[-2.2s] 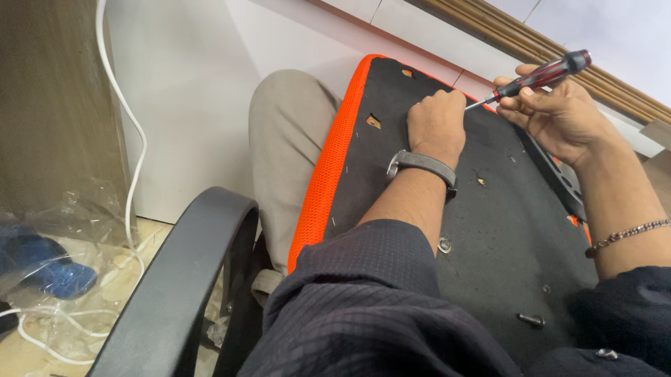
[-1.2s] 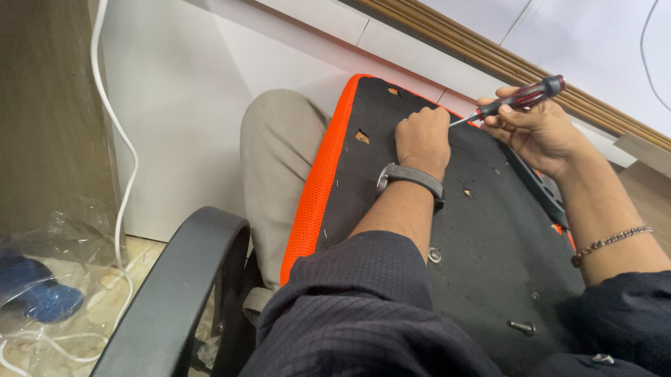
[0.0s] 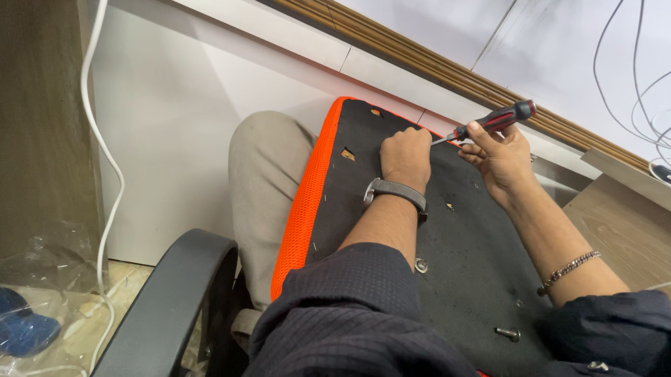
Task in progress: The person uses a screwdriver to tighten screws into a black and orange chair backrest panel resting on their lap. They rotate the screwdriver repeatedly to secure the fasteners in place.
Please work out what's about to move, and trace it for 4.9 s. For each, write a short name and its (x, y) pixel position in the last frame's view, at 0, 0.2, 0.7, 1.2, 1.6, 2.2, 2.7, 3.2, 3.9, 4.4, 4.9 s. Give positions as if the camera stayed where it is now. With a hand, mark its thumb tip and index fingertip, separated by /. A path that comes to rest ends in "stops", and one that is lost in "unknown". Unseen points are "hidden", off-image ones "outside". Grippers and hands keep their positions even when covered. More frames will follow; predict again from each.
red and black screwdriver: (488, 123) (487, 127) (488, 129) (488, 132) (484, 141) (479, 110) (478, 112) (476, 106) (481, 107) stops
left hand: (415, 158)/(418, 155) (427, 151)/(420, 151) (424, 159)/(424, 148) (420, 153)/(423, 146) (426, 154)/(424, 149) (422, 143)/(421, 140) stops
right hand: (473, 126)/(482, 124) (472, 124)/(477, 128) (468, 135)/(468, 127) (482, 133)/(479, 126) (481, 130)/(482, 139) (466, 106)/(466, 107) (472, 109)/(469, 104) (468, 116)/(465, 103) (472, 107)/(470, 106) (468, 110)/(468, 115) (475, 112)/(474, 120)

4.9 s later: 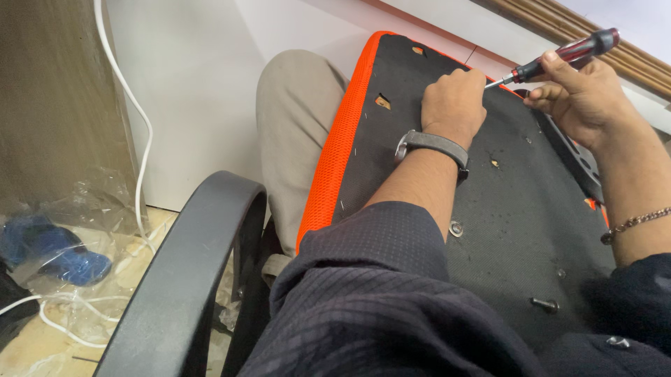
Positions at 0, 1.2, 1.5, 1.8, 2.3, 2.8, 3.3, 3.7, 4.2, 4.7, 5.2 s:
right hand: (547, 59)/(543, 70) (554, 71)/(546, 66) (544, 56)/(543, 63) (540, 63)/(536, 55) (538, 59)/(538, 59) (545, 67)/(544, 65) (539, 68)/(544, 66) (552, 71)/(545, 59) (543, 64)/(534, 54) (536, 72)/(530, 63) (538, 63)/(530, 69)

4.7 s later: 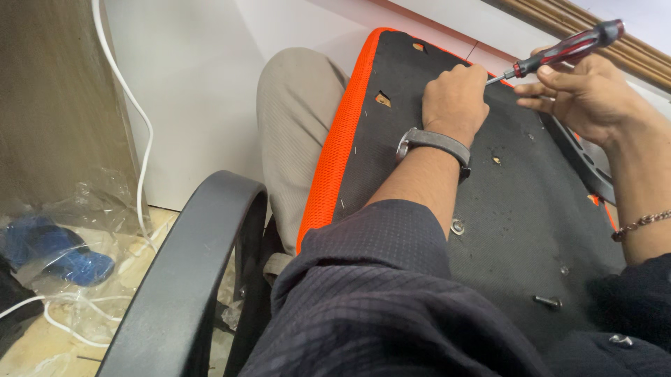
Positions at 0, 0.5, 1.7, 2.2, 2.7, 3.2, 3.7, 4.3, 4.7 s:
right hand: (539, 69)/(533, 60) (541, 60)/(532, 66) (547, 59)/(540, 64) (544, 50)/(537, 55) (549, 57)/(538, 54) (551, 61)/(542, 55) (550, 63)/(541, 53) (557, 68)/(558, 49) (542, 56)/(549, 47)

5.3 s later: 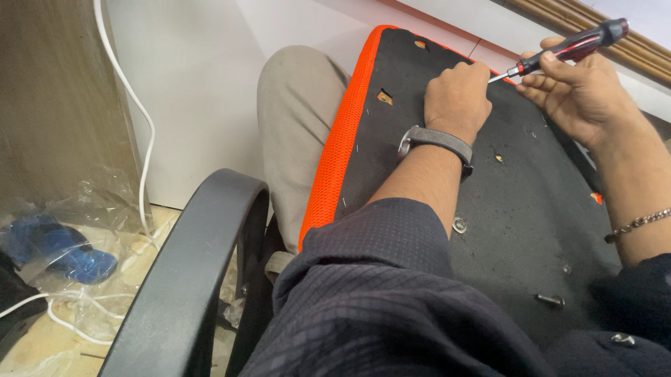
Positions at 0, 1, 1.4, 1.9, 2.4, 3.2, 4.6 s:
red and black screwdriver: (561, 52) (563, 58) (560, 63) (562, 55) (562, 46) (562, 43) (559, 35)
left hand: (479, 97)/(474, 87) (478, 99)/(474, 89) (475, 92)/(475, 87) (475, 99)/(474, 89) (478, 90)/(478, 85) (485, 84)/(477, 83) (477, 100)/(476, 86)
right hand: (545, 55)/(542, 48) (554, 64)/(550, 43) (547, 54)/(545, 66) (559, 62)/(550, 54) (544, 46)/(546, 51) (540, 53)/(552, 45) (558, 41)/(550, 32)

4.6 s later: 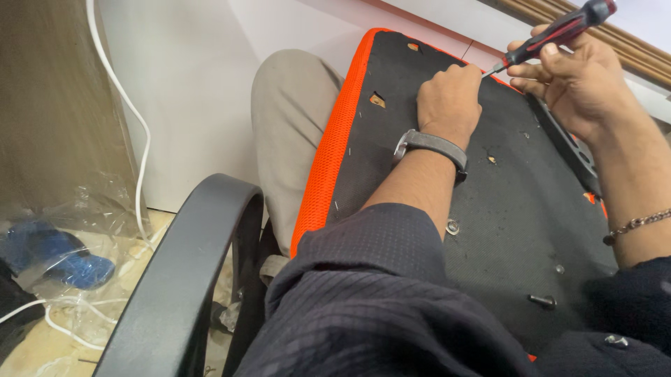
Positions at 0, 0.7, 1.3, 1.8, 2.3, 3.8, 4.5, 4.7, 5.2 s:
red and black screwdriver: (547, 38) (546, 35) (503, 56) (502, 58) (499, 63) (490, 67) stops
left hand: (469, 102)/(468, 87) (479, 94)/(470, 86) (471, 98)/(467, 81) (482, 94)/(467, 90) (471, 93)/(471, 91) (473, 100)/(458, 85) (484, 108)/(454, 84) (475, 109)/(460, 80) (476, 115)/(457, 93)
right hand: (546, 43)/(538, 34) (532, 44)/(531, 33) (472, 73)/(481, 59) (492, 77)/(508, 58) (479, 88)/(506, 56) (472, 78)/(486, 63) (473, 83)/(486, 64) (470, 84)/(480, 65) (470, 85)/(486, 70)

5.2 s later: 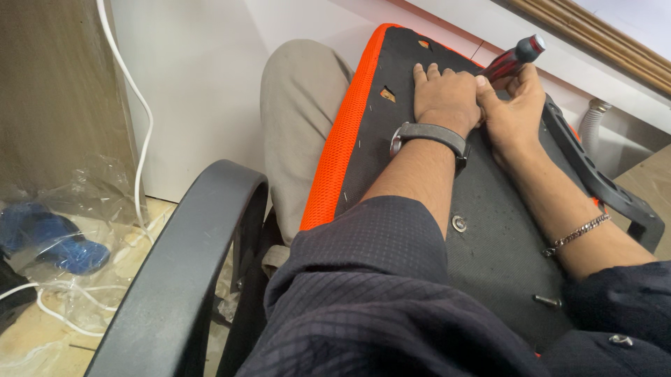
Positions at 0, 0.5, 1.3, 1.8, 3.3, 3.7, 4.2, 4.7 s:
red and black screwdriver: (501, 66) (500, 65) (504, 63) (502, 70) (506, 60) (508, 60) (518, 20) hidden
left hand: (484, 113)/(465, 90) (482, 112)/(462, 84) (480, 99)/(480, 83) (486, 111)/(468, 63) (491, 81)/(481, 60) (493, 83)/(482, 54) (518, 39)/(504, 12) outside/(465, 6)
right hand: (479, 82)/(496, 67) (477, 91)/(495, 68) (499, 77)/(515, 61) (496, 82)/(523, 49) (508, 90)/(508, 78) (498, 90)/(498, 82) (462, 98)/(463, 91) (483, 85)/(494, 82)

